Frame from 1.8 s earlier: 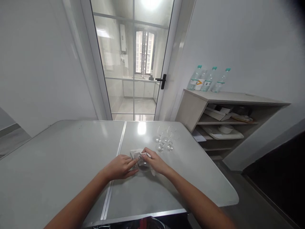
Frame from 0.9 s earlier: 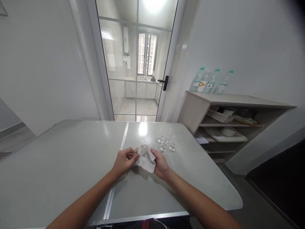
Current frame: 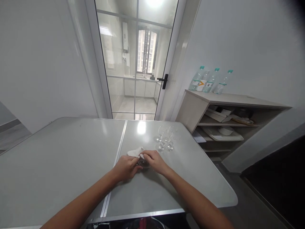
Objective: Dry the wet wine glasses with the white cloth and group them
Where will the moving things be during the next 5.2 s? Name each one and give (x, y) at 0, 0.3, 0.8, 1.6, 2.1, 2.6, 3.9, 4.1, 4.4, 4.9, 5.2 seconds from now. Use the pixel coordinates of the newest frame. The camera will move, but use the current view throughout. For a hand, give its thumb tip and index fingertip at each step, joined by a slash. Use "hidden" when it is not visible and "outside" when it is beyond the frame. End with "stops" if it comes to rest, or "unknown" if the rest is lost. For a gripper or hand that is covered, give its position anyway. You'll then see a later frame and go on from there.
white cloth: (137, 153) (146, 156) (147, 154) (153, 153) (148, 159) (143, 162) (136, 172) (136, 174) (142, 178) (145, 184) (142, 180)
clear wine glass: (142, 162) (145, 158) (141, 150) (147, 159) (142, 155) (140, 154) (137, 158) (139, 158) (138, 156) (136, 161) (135, 158)
left hand: (140, 165)/(137, 166) (139, 161)/(136, 161) (138, 153)/(135, 157) (144, 163)/(140, 163) (140, 157)/(140, 153) (138, 157)/(138, 144) (136, 162)/(138, 149) (136, 162)/(138, 149) (137, 157)/(137, 147) (137, 157)/(138, 154) (137, 153)/(137, 152)
right hand: (144, 155)/(139, 159) (150, 150)/(146, 152) (146, 154)/(146, 140) (154, 148)/(145, 151) (142, 159)/(140, 152) (147, 155)/(136, 155) (140, 168)/(141, 160) (141, 168)/(139, 160) (139, 165)/(139, 163) (136, 172)/(139, 172) (137, 167)/(139, 165)

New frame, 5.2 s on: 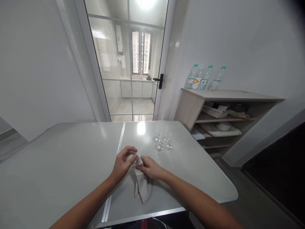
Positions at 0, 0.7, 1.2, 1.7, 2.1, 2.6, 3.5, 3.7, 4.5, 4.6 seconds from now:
white cloth: (142, 181) (143, 180) (143, 180) (144, 183) (142, 181) (135, 163) (139, 169) (142, 163) (137, 174) (139, 173)
clear wine glass: (134, 160) (132, 160) (133, 161) (133, 161) (132, 161) (130, 160) (131, 162) (131, 161) (134, 166) (134, 166)
left hand: (136, 155)/(136, 154) (133, 153)/(134, 156) (132, 153)/(133, 156) (132, 153)/(134, 155) (131, 153)/(132, 156) (127, 152)/(128, 154) (126, 147)/(127, 152) (122, 145)/(124, 150) (131, 152)/(132, 158) (130, 151)/(131, 157)
right hand: (137, 169)/(139, 167) (137, 169)/(140, 168) (138, 168)/(139, 168) (136, 168)/(139, 171) (138, 167)/(138, 167) (139, 167)/(135, 163) (142, 168)/(135, 170) (145, 158)/(140, 156) (140, 182)/(134, 186) (140, 179)/(138, 181)

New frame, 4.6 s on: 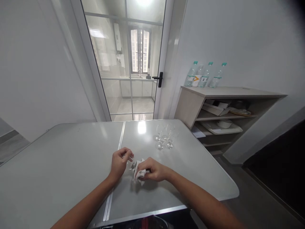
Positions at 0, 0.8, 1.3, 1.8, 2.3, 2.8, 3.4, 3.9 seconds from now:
white cloth: (140, 172) (140, 161) (138, 160) (141, 166) (143, 169) (154, 180) (155, 181) (155, 168)
clear wine glass: (134, 165) (128, 157) (129, 158) (137, 163) (136, 161) (136, 164) (142, 148) (152, 139)
left hand: (130, 151)/(131, 156) (117, 144)/(119, 147) (117, 145)/(120, 148) (133, 163)/(136, 164) (131, 162)/(134, 162) (130, 157)/(133, 156) (132, 152)/(132, 154) (141, 165)/(134, 172)
right hand: (140, 178)/(138, 180) (143, 158)/(146, 156) (142, 155)/(141, 157) (137, 165)/(140, 164) (139, 161)/(144, 161) (145, 178)/(133, 169) (149, 173)/(141, 155) (152, 157)/(150, 145)

